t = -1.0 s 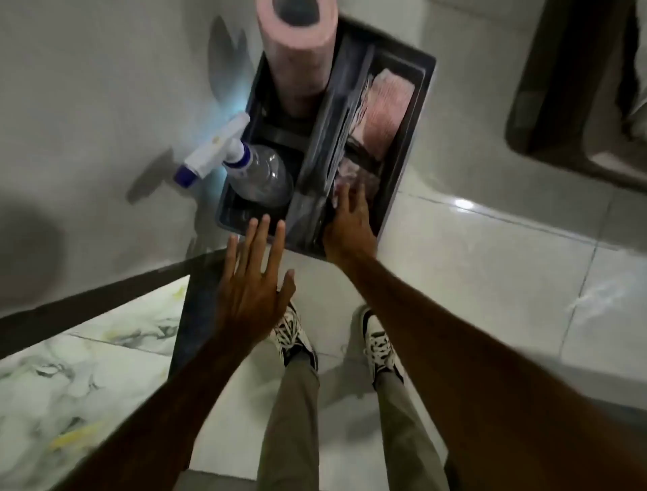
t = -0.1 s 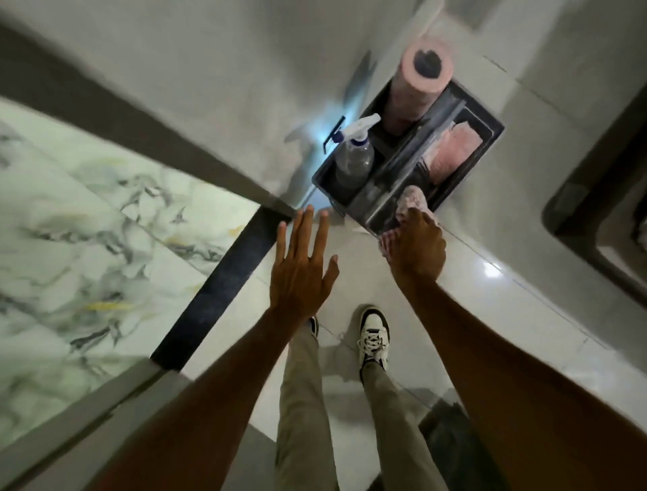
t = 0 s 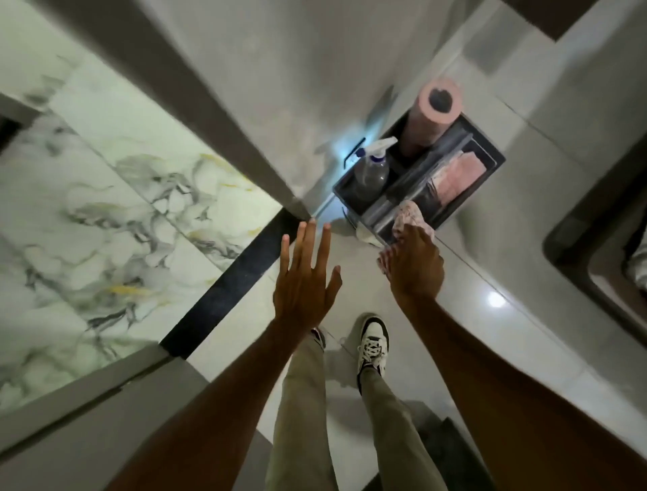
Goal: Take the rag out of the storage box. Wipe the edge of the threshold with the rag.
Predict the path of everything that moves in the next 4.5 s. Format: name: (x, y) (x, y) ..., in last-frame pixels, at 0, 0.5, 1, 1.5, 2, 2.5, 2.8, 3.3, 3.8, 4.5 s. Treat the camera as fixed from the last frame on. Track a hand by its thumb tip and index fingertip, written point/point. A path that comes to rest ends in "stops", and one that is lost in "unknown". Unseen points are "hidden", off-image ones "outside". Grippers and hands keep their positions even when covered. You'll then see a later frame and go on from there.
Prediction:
crumpled pink and white rag: (406, 228) (258, 273) (270, 251) (255, 237) (261, 231) (267, 234) (266, 264) (236, 279) (218, 292) (224, 312)
left hand: (338, 264)/(323, 227) (238, 357)/(220, 333) (258, 321)/(245, 311) (268, 311)/(253, 297) (266, 309)/(253, 296) (261, 308)/(246, 298) (260, 307)/(246, 298) (250, 318)/(238, 312) (244, 327)/(229, 323) (232, 333)/(218, 332)
right hand: (387, 247)/(403, 231) (251, 280)/(262, 268) (269, 255)/(274, 249) (253, 244)/(254, 229) (258, 240)/(258, 225) (262, 241)/(265, 226) (269, 275)/(264, 263) (242, 291)/(233, 280) (224, 303)/(214, 292) (237, 319)/(222, 315)

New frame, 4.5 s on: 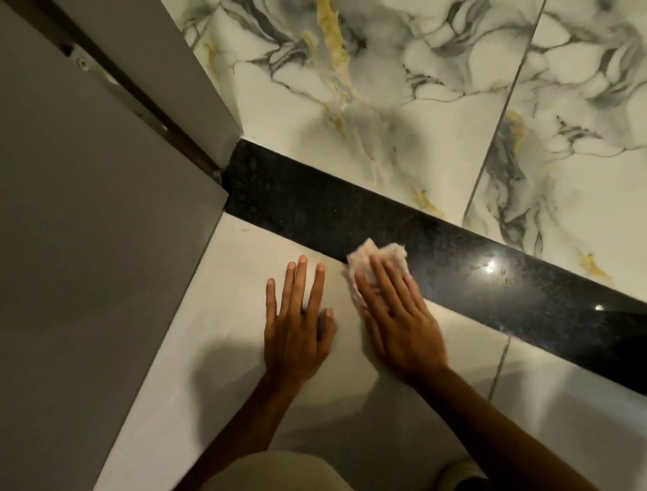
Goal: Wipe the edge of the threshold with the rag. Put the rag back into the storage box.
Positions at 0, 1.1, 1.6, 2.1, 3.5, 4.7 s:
crumpled pink and white rag: (377, 269) (260, 189) (259, 172) (337, 199) outside hidden
left hand: (326, 304)/(314, 266) (278, 292)/(247, 264) (278, 292)/(249, 262) (309, 305)/(286, 267) (444, 349)/(460, 305) unknown
right hand: (369, 307)/(367, 268) (258, 222)/(250, 184) (254, 200)/(250, 161) (329, 223)/(330, 186) outside unknown

